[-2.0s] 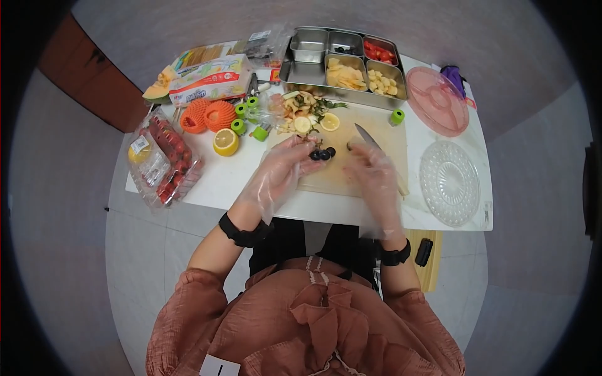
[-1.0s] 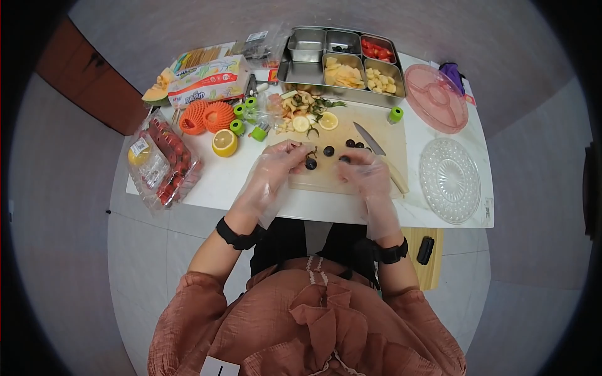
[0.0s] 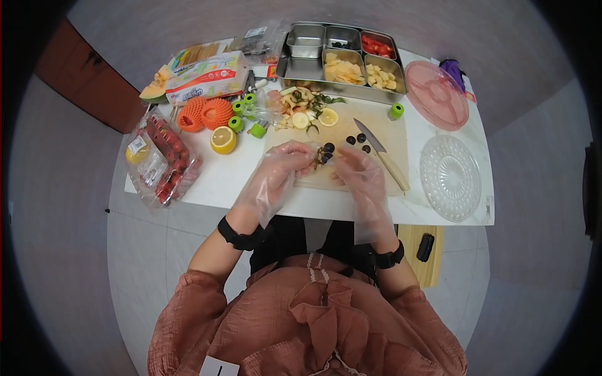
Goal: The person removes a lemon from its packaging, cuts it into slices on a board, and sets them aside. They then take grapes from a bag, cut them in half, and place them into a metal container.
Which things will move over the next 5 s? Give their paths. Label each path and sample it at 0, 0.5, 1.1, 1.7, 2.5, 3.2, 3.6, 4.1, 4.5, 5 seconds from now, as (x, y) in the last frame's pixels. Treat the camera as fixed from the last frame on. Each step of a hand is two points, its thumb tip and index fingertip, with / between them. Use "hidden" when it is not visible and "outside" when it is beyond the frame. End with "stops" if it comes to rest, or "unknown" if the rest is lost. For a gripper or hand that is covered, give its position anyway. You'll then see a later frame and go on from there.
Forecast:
knife with cream handle: (381, 153) (381, 153) (381, 153) (381, 153) (386, 152) (401, 160) (411, 164) (408, 161) (395, 161) (396, 166)
grape stem sprig: (319, 157) (321, 171) (309, 160) (299, 148) (294, 152) (274, 107) (296, 86) hidden hidden hidden
dark grape: (326, 156) (333, 168) (376, 158) (360, 154) stops
left hand: (309, 156)/(309, 153) (314, 164)/(316, 164) (300, 156)/(302, 156) (286, 146)/(288, 146) (277, 145)/(276, 147) (255, 102)/(257, 102) (285, 71)/(285, 79) (275, 90)/(272, 92) (277, 98)/(266, 102) (290, 145)/(287, 142)
right hand: (335, 165)/(338, 150) (326, 173)/(327, 161) (369, 167)/(372, 152) (369, 165)/(372, 144) (375, 173)/(377, 157) (375, 173)/(377, 164) (377, 174)/(377, 165) (375, 175)/(376, 165) (376, 173)/(376, 163) (389, 176)/(389, 167)

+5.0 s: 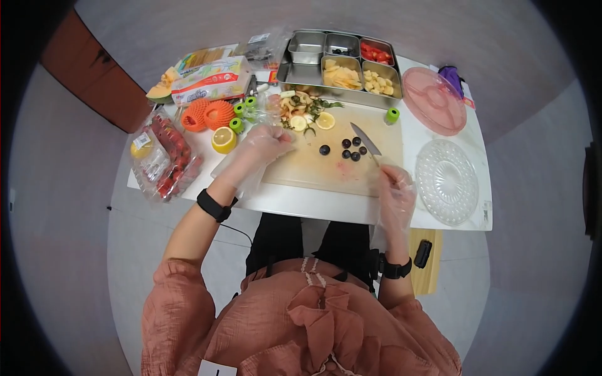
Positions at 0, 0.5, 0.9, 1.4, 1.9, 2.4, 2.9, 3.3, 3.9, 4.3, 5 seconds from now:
knife with cream handle: (377, 156) (377, 154) (377, 152) (394, 159) (383, 174) (380, 179) (359, 180) (345, 175) stops
dark grape: (325, 149) (325, 149) (325, 149) (325, 149) (325, 149) (328, 150) (322, 163) (325, 159) stops
left hand: (287, 146)/(285, 144) (299, 157)/(296, 146) (317, 173)/(317, 164) (313, 164)/(308, 156) (318, 161)/(312, 146) (326, 157)/(335, 139) (323, 169)/(323, 155) (324, 166)/(321, 150) (324, 164)/(317, 148) stops
right hand: (382, 177)/(383, 168) (391, 176)/(397, 164) (380, 169)/(386, 161) (393, 174)/(396, 174) (389, 191)/(389, 191) (383, 196)/(385, 189) (365, 199)/(366, 192) (350, 202)/(353, 195) (347, 192)/(351, 179) (346, 194)/(349, 181) (346, 197)/(352, 200)

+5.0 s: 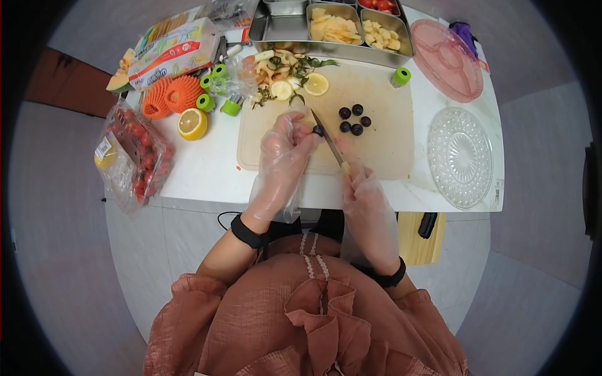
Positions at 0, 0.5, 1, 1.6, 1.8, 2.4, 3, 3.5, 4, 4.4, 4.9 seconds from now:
knife with cream handle: (340, 160) (342, 160) (339, 156) (345, 165) (347, 168) (403, 154) (393, 122) (396, 123) stops
dark grape: (318, 131) (319, 130) (319, 130) (322, 129) (322, 128) (328, 126) (330, 127) (322, 122) outside hidden hidden
left hand: (313, 139)/(303, 118) (314, 138)/(305, 119) (313, 137)/(304, 119) (313, 136)/(298, 110) (315, 135)/(300, 109) (326, 139)/(308, 106) (333, 142)/(335, 121) (330, 137)/(326, 120) outside outside outside
right hand: (347, 184)/(354, 187) (350, 192)/(355, 187) (352, 193)/(353, 184) (357, 195)/(356, 189) (355, 198)/(361, 199) (405, 170)/(404, 168) (392, 135)/(394, 129) (399, 139)/(399, 128) stops

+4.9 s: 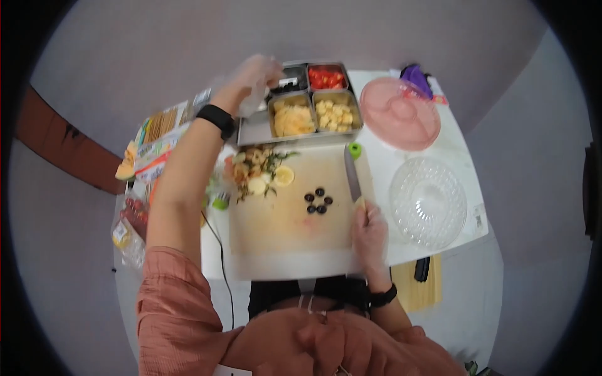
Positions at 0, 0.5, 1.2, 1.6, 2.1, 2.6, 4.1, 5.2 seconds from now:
knife with cream handle: (357, 196) (357, 194) (356, 193) (357, 194) (355, 194) (347, 213) (312, 238) (312, 239)
dark purple grape: (309, 197) (309, 197) (307, 196) (265, 183) (141, 270) (296, 221) stops
left hand: (279, 74)/(279, 76) (294, 197)/(297, 190) (303, 205)/(311, 191) (270, 196)/(267, 178) (151, 283)/(147, 253) (298, 229)/(292, 217) (289, 227)/(288, 224) (289, 227)/(284, 226)
right hand: (358, 209)/(359, 201) (359, 208)/(360, 199) (356, 207)/(358, 198) (358, 208)/(358, 201) (357, 207)/(357, 198) (349, 228)/(350, 214) (317, 252)/(320, 238) (317, 258)/(321, 251)

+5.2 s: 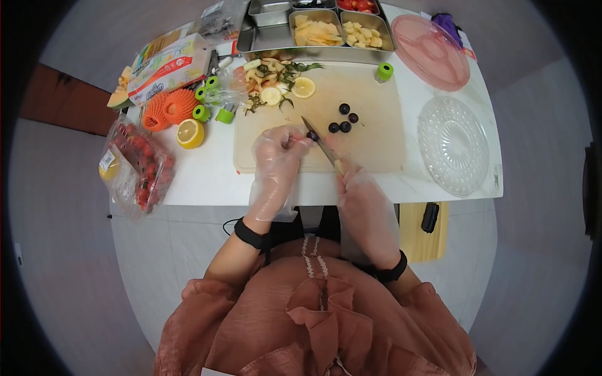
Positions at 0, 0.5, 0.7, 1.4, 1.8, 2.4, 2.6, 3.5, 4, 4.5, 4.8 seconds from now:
knife with cream handle: (334, 159) (335, 162) (338, 165) (341, 163) (345, 158) (344, 163) (356, 163) (394, 138) (389, 115) stops
dark purple grape: (312, 135) (313, 135) (312, 135) (315, 134) (319, 131) (317, 132) (316, 133) hidden hidden outside hidden
left hand: (306, 144)/(300, 143) (305, 143)/(302, 143) (304, 143)/(301, 144) (303, 144)/(298, 144) (302, 143)/(294, 137) (312, 144)/(327, 130) (306, 138)/(312, 125) (318, 135)/(316, 133) (301, 95)/(301, 89) outside (292, 4)/(293, 1)
right hand: (339, 181)/(343, 174) (343, 185)/(346, 176) (350, 193)/(351, 184) (351, 191)/(353, 180) (352, 182)/(356, 163) (355, 186)/(355, 165) (367, 188)/(367, 166) (400, 161)/(402, 144) (389, 135)/(395, 119) stops

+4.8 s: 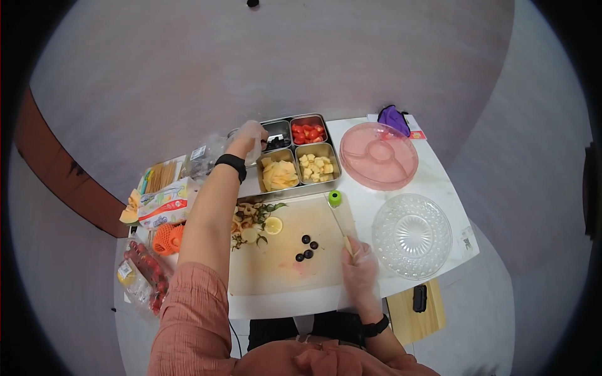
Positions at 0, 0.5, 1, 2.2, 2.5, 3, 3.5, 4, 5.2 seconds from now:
knife with cream handle: (343, 235) (345, 235) (346, 234) (321, 262) (312, 268) (307, 271) (304, 272) stops
dark grape: (299, 258) (299, 258) (299, 258) (282, 263) (284, 263) stops
left hand: (259, 145)/(259, 141) (262, 130)/(261, 130) (287, 263)/(282, 257) (282, 269)/(284, 256) (283, 269)/(281, 262) (287, 267)/(282, 249) (287, 267)/(277, 245) (287, 268)/(275, 242) (278, 263)/(273, 241)
right hand: (344, 251)/(347, 238) (345, 251)/(349, 236) (347, 250)/(350, 236) (324, 279)/(324, 270) (316, 283)/(317, 272) (312, 286)/(315, 273) (309, 287)/(313, 275) (308, 289)/(311, 277) (309, 291)/(314, 290)

